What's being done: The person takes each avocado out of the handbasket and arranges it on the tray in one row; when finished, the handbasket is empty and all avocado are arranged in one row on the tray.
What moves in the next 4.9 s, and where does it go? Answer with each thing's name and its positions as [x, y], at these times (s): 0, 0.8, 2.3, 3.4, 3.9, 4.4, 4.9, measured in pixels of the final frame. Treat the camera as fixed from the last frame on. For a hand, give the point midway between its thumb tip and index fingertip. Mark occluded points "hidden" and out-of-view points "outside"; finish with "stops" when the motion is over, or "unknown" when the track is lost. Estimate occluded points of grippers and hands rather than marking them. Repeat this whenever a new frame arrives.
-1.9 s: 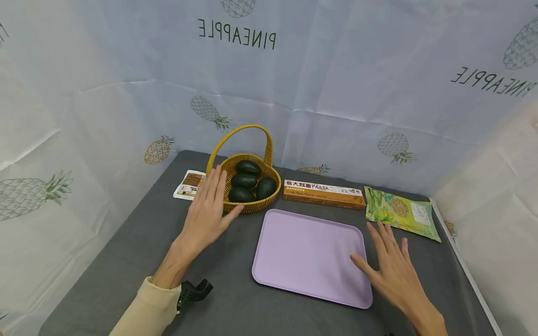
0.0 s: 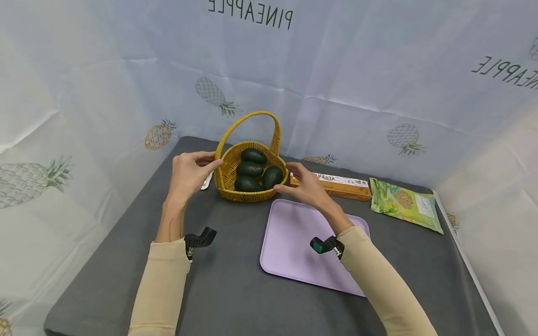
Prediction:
dark green avocado: [272, 177] [273, 177] [270, 175] [270, 175] [275, 170] [284, 176] [293, 207]
right hand: [281, 176] [269, 176] [265, 175] [266, 175] [272, 168] [283, 176] [292, 209]

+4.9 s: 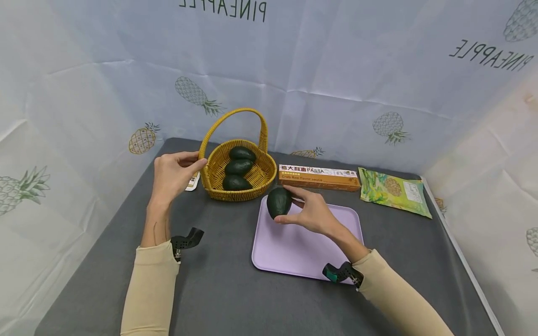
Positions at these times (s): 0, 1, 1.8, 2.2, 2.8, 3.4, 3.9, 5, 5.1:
dark green avocado: [279, 203] [273, 225] [273, 226] [273, 226] [270, 230] stops
right hand: [279, 204] [272, 228] [272, 230] [272, 229] [267, 203] [244, 171] [239, 165] [227, 174] [227, 174]

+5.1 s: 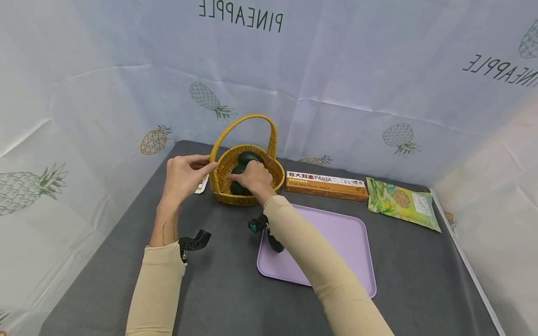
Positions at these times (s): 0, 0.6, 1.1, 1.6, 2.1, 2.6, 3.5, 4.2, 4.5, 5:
dark green avocado: [243, 172] [242, 170] [242, 169] [251, 166] [269, 169] [297, 194] [314, 240] [315, 241] [315, 241] [310, 241]
right hand: [236, 178] [234, 176] [234, 176] [244, 172] [266, 167] [296, 194] [311, 241] [311, 240] [309, 240] [306, 240]

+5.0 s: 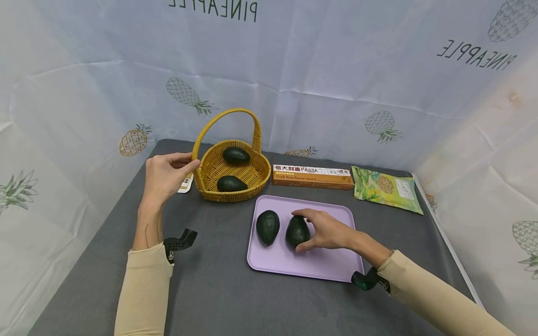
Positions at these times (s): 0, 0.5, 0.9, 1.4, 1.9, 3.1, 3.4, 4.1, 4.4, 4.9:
right hand: [294, 233] [290, 229] [294, 236] [290, 243] [291, 233] [288, 228] [271, 199] [232, 185] [229, 186] [230, 182]

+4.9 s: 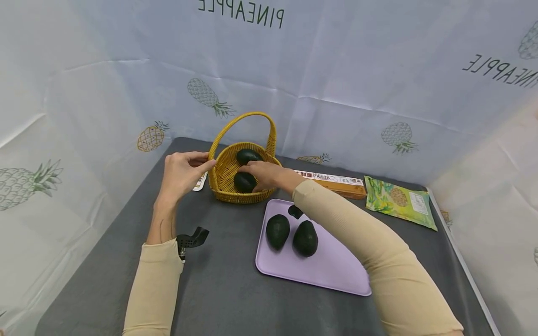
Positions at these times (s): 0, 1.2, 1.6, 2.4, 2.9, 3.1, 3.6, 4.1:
dark green avocado: [245, 182] [261, 169] [293, 174] [337, 227] [338, 239] [337, 241] [335, 241] [331, 240]
right hand: [243, 183] [256, 170] [289, 175] [335, 230] [335, 243] stops

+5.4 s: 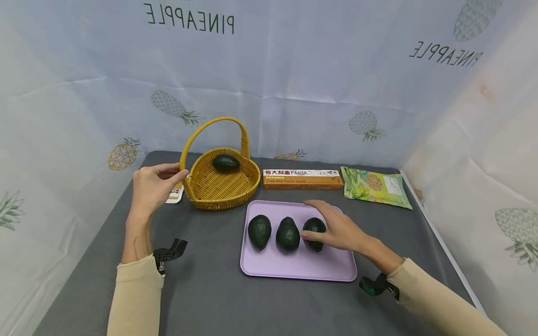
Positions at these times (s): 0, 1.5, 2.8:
right hand: [302, 219] [220, 165] [227, 168]

